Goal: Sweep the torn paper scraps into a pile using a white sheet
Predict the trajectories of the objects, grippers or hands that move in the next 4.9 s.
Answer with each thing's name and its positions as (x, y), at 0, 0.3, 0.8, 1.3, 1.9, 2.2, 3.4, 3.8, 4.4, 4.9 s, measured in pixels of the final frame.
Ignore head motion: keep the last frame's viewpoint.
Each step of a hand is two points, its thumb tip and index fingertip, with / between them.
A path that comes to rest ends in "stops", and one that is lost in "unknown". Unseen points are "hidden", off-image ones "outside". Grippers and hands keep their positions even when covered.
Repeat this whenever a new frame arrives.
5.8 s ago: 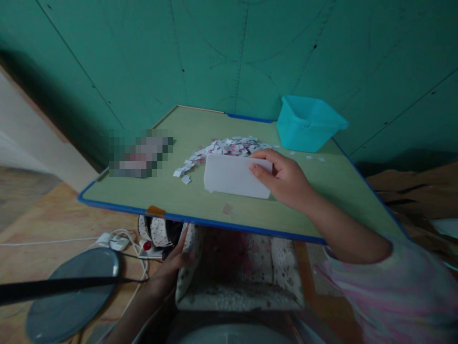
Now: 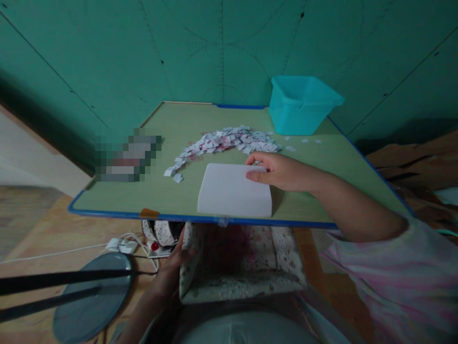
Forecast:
white plastic sheet: (235, 190) (235, 190) (235, 191) (236, 197) (242, 166) (247, 168) (251, 132) (222, 140) (227, 138) (225, 151)
left hand: (194, 249)/(193, 230) (194, 249)/(195, 220) (195, 249)/(194, 221) (194, 249)/(197, 232) (194, 250)/(194, 222) (193, 251)/(193, 222) unknown
right hand: (247, 176)/(247, 172) (247, 177)/(247, 173) (247, 177)/(247, 174) (247, 182)/(246, 177) (257, 147)/(254, 146) (258, 147)/(255, 147) (271, 115)/(271, 108) (235, 132)/(230, 123) (244, 134)/(237, 125) (241, 143)/(232, 135)

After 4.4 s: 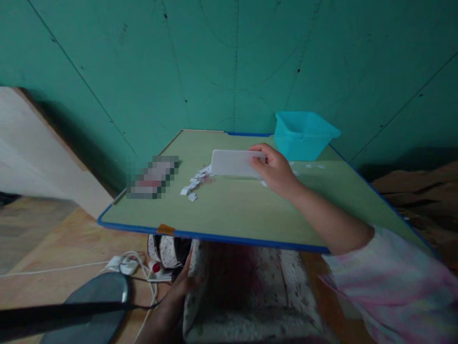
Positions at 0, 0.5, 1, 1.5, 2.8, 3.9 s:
white plastic sheet: (238, 163) (236, 175) (223, 178) (234, 175) (237, 186) (246, 203)
right hand: (253, 160)/(247, 153) (251, 169)/(243, 162) (240, 178)/(230, 173) (251, 170)/(242, 165) (248, 172)/(242, 168) (250, 178)/(246, 177)

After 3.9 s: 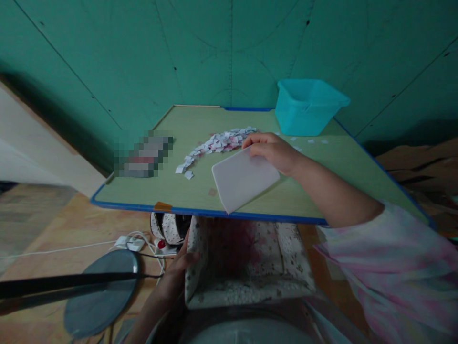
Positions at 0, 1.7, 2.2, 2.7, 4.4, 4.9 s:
white plastic sheet: (245, 179) (227, 172) (235, 178) (241, 180) (235, 187) (235, 183)
left hand: (199, 253)/(198, 224) (200, 251)/(199, 226) (200, 254)/(199, 228) (197, 252)/(199, 228) (200, 253)/(200, 232) (200, 252)/(199, 235)
right hand: (249, 152)/(245, 151) (240, 157)/(231, 152) (245, 162)/(238, 158) (250, 165)/(245, 160) (250, 176)/(244, 168) (250, 171)/(245, 162)

